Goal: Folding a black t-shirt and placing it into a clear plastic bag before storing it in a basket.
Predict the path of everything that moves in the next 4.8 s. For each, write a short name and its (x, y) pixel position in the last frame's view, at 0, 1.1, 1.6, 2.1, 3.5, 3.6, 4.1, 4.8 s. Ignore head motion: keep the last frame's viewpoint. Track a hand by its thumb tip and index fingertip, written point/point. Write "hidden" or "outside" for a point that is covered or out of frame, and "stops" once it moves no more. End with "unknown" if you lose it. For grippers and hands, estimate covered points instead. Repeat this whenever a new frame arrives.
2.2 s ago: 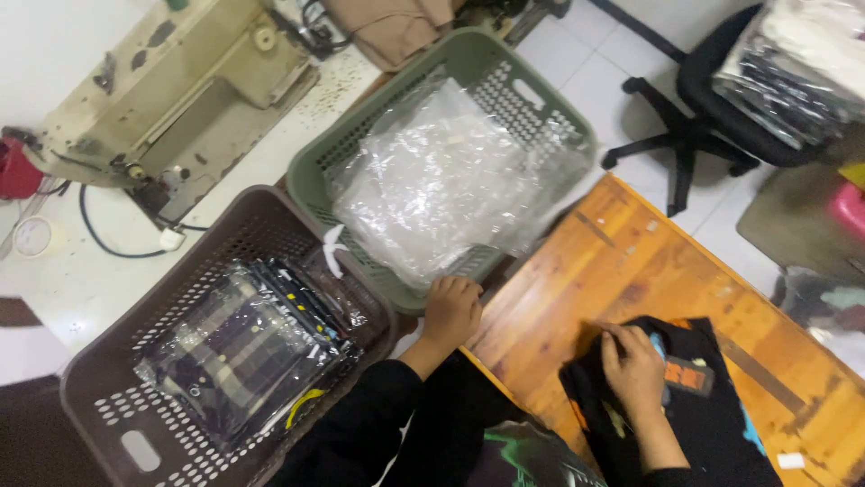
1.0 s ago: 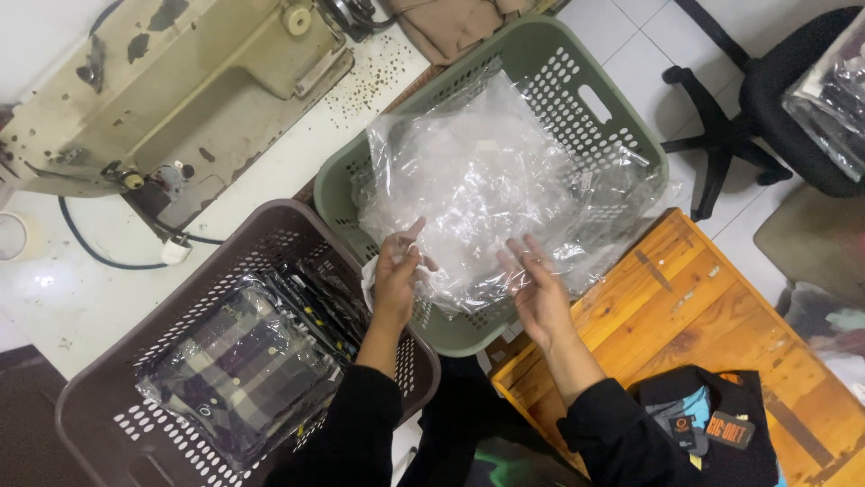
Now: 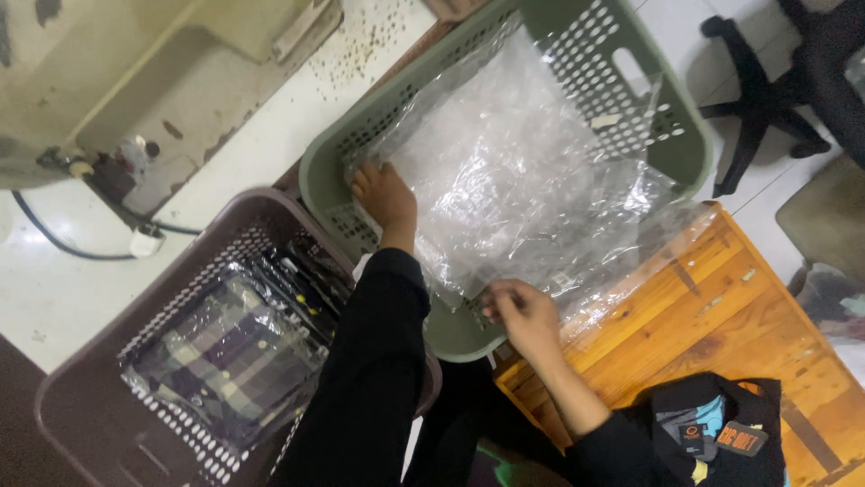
folded black shirt: (705, 436) (705, 436) (705, 436) (705, 436) (674, 444) (687, 459) outside outside
clear plastic bag: (554, 223) (598, 190) (650, 305) (818, 349) (780, 392) (768, 392) (759, 394) (726, 365)
left hand: (392, 178)/(388, 177) (465, 174)/(460, 129) (455, 168)/(431, 130) (465, 166)/(438, 129) (644, 413)/(697, 416) (636, 408)/(685, 414) (664, 441)/(664, 412) (642, 407)/(664, 405)
right hand: (496, 292)/(488, 286) (572, 213)/(573, 180) (720, 250)/(699, 225) outside (751, 477)/(757, 461) outside/(761, 476) outside outside

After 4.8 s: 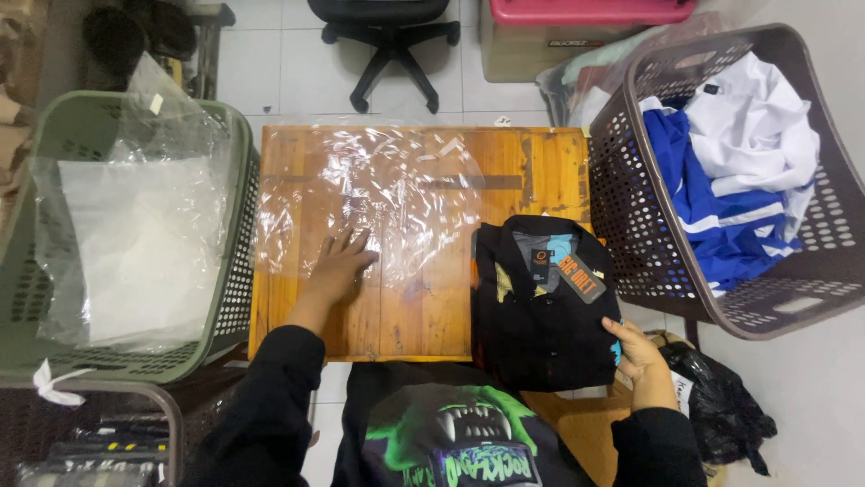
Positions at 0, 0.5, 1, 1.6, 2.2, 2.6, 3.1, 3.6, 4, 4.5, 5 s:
folded black shirt: (545, 303) (550, 304) (546, 305) (546, 301) (545, 288) (533, 299) (528, 291) (529, 304) (528, 298) (530, 303) (525, 306)
clear plastic bag: (368, 203) (368, 206) (367, 197) (362, 195) (360, 196) (357, 200) (352, 180) (427, 55) (413, 196) (409, 200) (390, 169)
left hand: (360, 279)/(376, 263) (463, 268)/(445, 234) (441, 284)/(425, 242) (416, 264)/(419, 236) (420, 275)/(422, 237) (436, 216)/(435, 199) (484, 164)/(490, 154) (355, 107)/(344, 117) (378, 305)/(381, 292) (397, 260)/(392, 264) (432, 234)/(415, 232)
right hand: (597, 322)/(597, 320) (586, 316)/(591, 297) (585, 313)/(589, 297) (588, 310)/(591, 293) (597, 299)/(601, 278) (570, 314)/(566, 301) (572, 316)/(575, 309) (565, 321)/(567, 311) (565, 323)/(562, 313) (562, 319)/(564, 307) (559, 320)/(558, 302)

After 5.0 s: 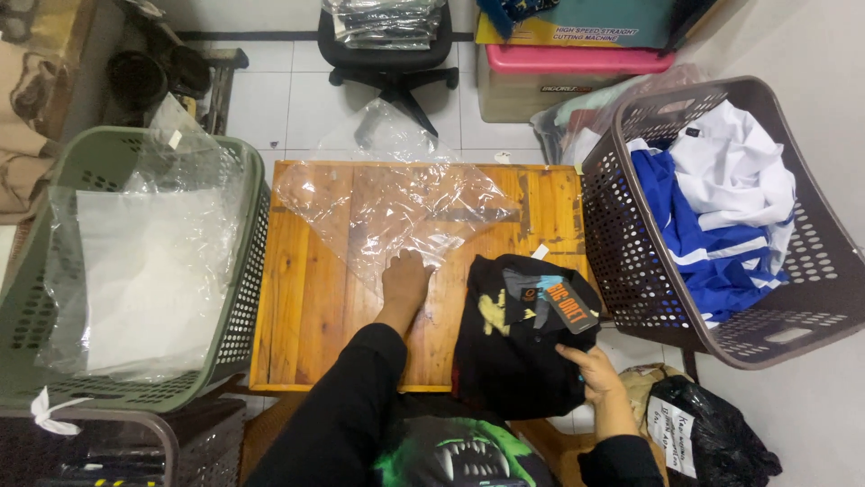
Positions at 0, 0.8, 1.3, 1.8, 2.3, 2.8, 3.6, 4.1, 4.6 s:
folded black shirt: (524, 335) (501, 308) (494, 309) (499, 315) (488, 315) (471, 309) (463, 314) (490, 296) (489, 307)
clear plastic bag: (395, 203) (399, 208) (394, 203) (392, 201) (396, 198) (396, 186) (416, 188) (431, 198) (448, 191)
left hand: (433, 265)/(417, 263) (440, 282)/(415, 260) (425, 283)/(423, 269) (430, 258)/(428, 253) (408, 263)/(415, 244) (411, 272)/(411, 241) (409, 280)/(425, 252) (393, 289)/(407, 254) (399, 286)/(398, 277)
right hand: (558, 349)/(557, 332) (533, 308)/(535, 288) (527, 300)/(530, 283) (530, 312)/(536, 288) (508, 318)/(508, 297) (492, 324)/(484, 298) (488, 301)/(480, 282) (523, 289)/(518, 281) (516, 322)/(512, 313)

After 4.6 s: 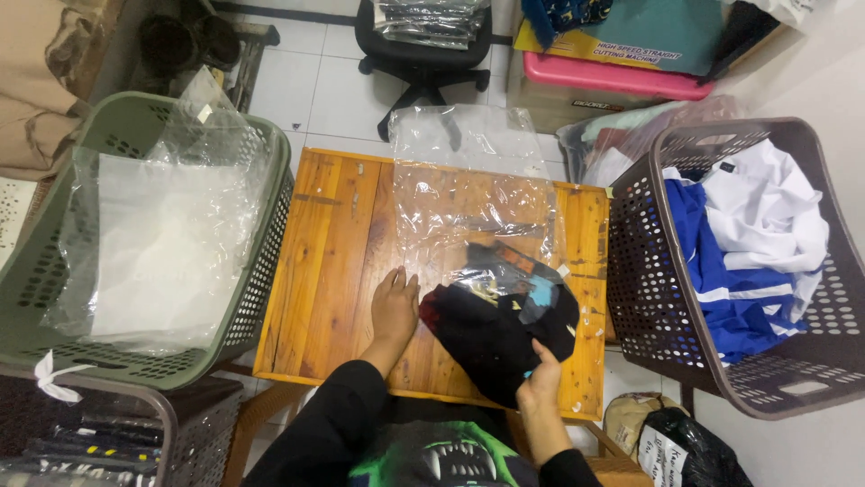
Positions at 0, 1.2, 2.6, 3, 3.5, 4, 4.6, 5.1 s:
folded black shirt: (503, 322) (499, 312) (493, 295) (477, 304) (484, 301) (470, 298) (465, 306) (429, 330)
clear plastic bag: (476, 200) (468, 196) (460, 191) (449, 191) (436, 195) (422, 195) (425, 194) (439, 223)
left hand: (415, 290)/(415, 281) (408, 292)/(404, 288) (398, 282)/(396, 257) (397, 284)/(394, 267) (392, 291)/(386, 269) (392, 298)/(395, 278) (396, 291)/(372, 271) (365, 287)/(356, 272)
right hand: (530, 341)/(526, 331) (497, 341)/(505, 332) (483, 320)/(487, 322) (443, 345)/(474, 338) (422, 305)/(422, 278) (402, 303)/(402, 282) (514, 246)/(522, 235) (500, 307)/(497, 300)

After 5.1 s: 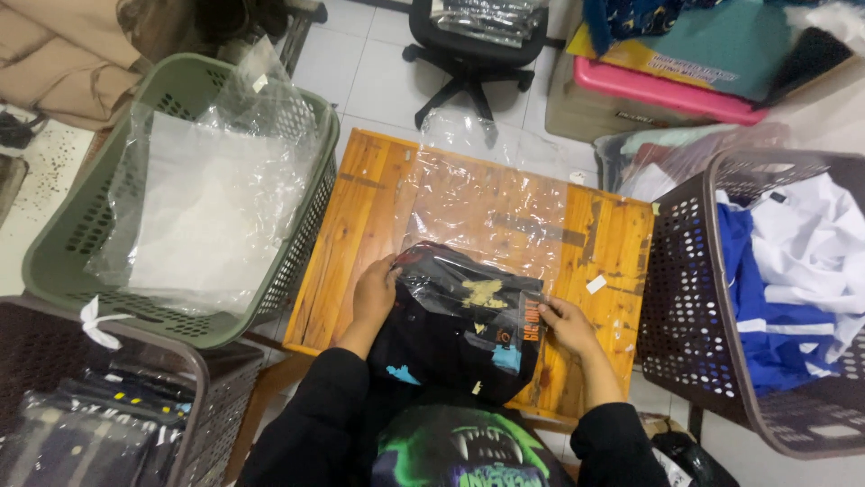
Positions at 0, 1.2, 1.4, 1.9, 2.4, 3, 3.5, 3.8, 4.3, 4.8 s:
folded black shirt: (459, 322) (458, 320) (458, 316) (453, 301) (455, 288) (453, 303) (459, 332) (459, 329) (461, 325) (460, 336)
clear plastic bag: (482, 216) (474, 226) (470, 223) (467, 219) (475, 221) (467, 220) (478, 258) (479, 263) (481, 262) (482, 270)
left hand: (401, 272)/(394, 256) (397, 311)/(385, 291) (390, 299)/(376, 278) (507, 306)/(530, 293) (517, 332)/(525, 330) (379, 266)/(368, 256) (376, 313)/(378, 308) (377, 339)/(382, 318) (393, 332)/(386, 304) (392, 329)/(391, 324)
right hand: (534, 308)/(531, 300) (513, 347)/(531, 331) (513, 329)/(538, 319) (506, 343)/(520, 334) (513, 315)/(515, 318) (536, 285)/(537, 285) (531, 353)/(540, 355) (515, 393)/(538, 353) (516, 364)/(530, 351) (524, 369)/(530, 364)

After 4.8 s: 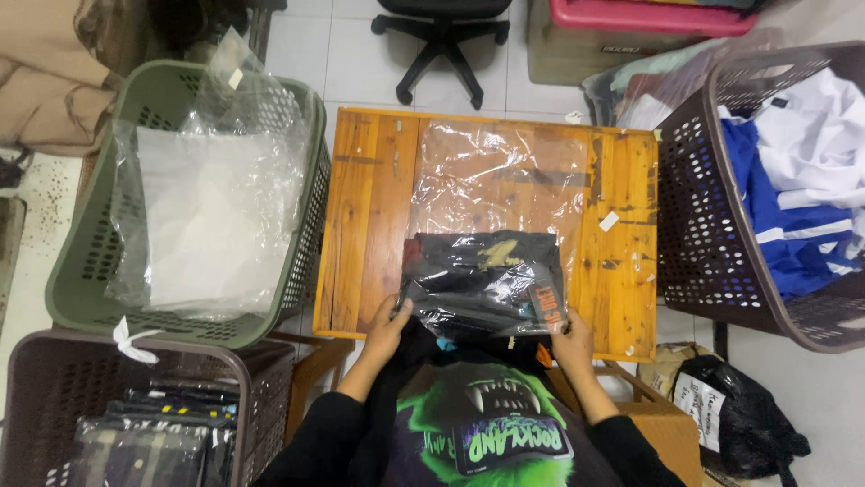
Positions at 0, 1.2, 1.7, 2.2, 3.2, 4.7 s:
folded black shirt: (482, 295) (492, 299) (486, 267) stops
clear plastic bag: (493, 227) (505, 238) (494, 208) (493, 212) (498, 216) (493, 211)
left hand: (415, 300)/(413, 295) (405, 313)/(414, 304) (427, 305)/(411, 274) (421, 304)/(402, 264) (488, 331)/(493, 309) (426, 324)/(429, 316)
right hand: (549, 317)/(554, 311) (574, 340)/(563, 335) (537, 325)/(560, 288) (544, 317)/(569, 298) (540, 357)/(542, 330) (547, 352)/(539, 331)

